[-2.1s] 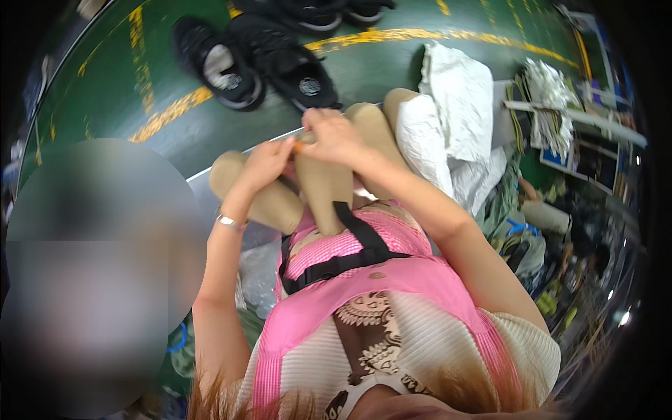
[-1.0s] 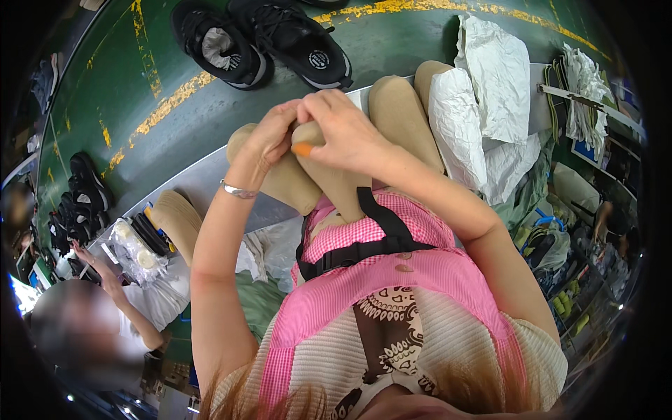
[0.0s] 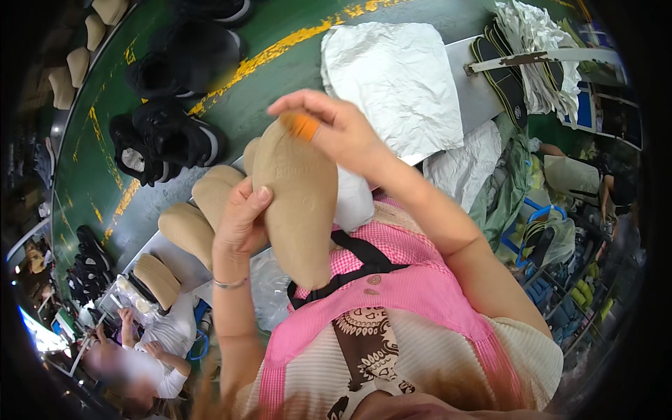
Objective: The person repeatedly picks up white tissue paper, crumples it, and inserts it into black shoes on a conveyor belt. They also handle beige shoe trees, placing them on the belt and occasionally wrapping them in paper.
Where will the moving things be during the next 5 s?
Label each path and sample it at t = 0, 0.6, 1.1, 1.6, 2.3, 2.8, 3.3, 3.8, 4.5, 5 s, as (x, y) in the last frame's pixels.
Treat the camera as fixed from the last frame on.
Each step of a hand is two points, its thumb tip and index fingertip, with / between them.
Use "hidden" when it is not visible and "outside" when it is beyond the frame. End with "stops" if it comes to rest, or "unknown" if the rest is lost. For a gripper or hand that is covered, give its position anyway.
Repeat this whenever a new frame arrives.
beige shoe tree: (296, 199) (308, 176) (317, 165) (347, 114) (253, 133) (356, 130) (418, 190) (368, 119) (241, 53) (492, 149)
white tissue paper sheet: (394, 89) (388, 89) (387, 80) (488, 44) (415, 107) (411, 127) (406, 101) (442, 83) (424, 77) (440, 97)
left hand: (263, 188)/(276, 169) (268, 167)/(280, 154) (281, 143)/(295, 136) (305, 78)/(320, 69) (197, 125)/(223, 104) (327, 111)/(341, 87) (435, 131)/(416, 145) (358, 63)/(356, 76) outside/(218, 9) (497, 118)/(492, 133)
right hand: (295, 122)/(285, 108) (444, 77)/(454, 75) (431, 76)/(437, 77) outside (440, 150)/(430, 146) (421, 165)/(419, 141) (432, 108)/(430, 99) (507, 85)/(498, 81) (487, 97)/(492, 89) (456, 130)/(449, 119)

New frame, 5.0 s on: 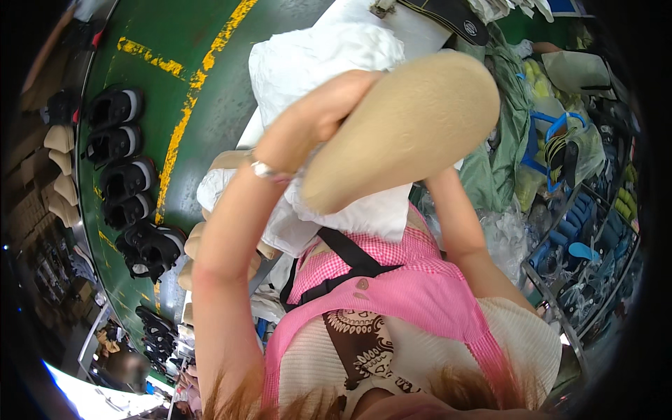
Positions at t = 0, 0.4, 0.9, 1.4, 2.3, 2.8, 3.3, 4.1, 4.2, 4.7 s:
beige shoe tree: (404, 128) (388, 133) (319, 121) (217, 190) hidden hidden hidden hidden hidden hidden
white tissue paper sheet: (320, 89) (325, 62) (373, 119) (345, 135) (157, 265) (174, 229) (184, 267) (134, 253) (131, 255) (130, 259)
left hand: (394, 81)/(399, 102) (381, 84)/(391, 94) (300, 73)/(317, 88) (156, 188)/(176, 166) unknown
right hand: (376, 104)/(364, 94) (419, 83)/(429, 66) (350, 44)/(349, 16) (317, 91)/(317, 79) (128, 249)/(62, 179) (114, 221)/(70, 127) (118, 245)/(121, 230) (170, 223)/(141, 227) (171, 223)/(143, 230) (148, 165)/(155, 208)

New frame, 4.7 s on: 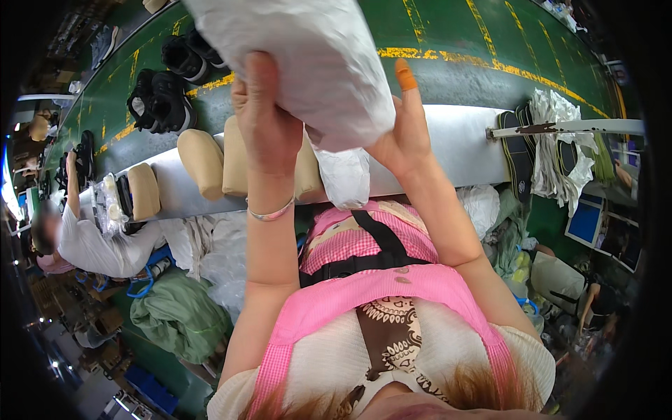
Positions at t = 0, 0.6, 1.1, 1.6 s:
white tissue paper sheet: (310, 58) (341, 68) (289, 33) (306, 3)
left hand: (237, 60)/(268, 30) (318, 80)/(332, 63) (265, 71)/(294, 68) (277, 54)/(290, 66)
right hand: (403, 60)/(341, 70) (402, 59)/(369, 55) (302, 110)/(327, 60) (327, 46)/(342, 35)

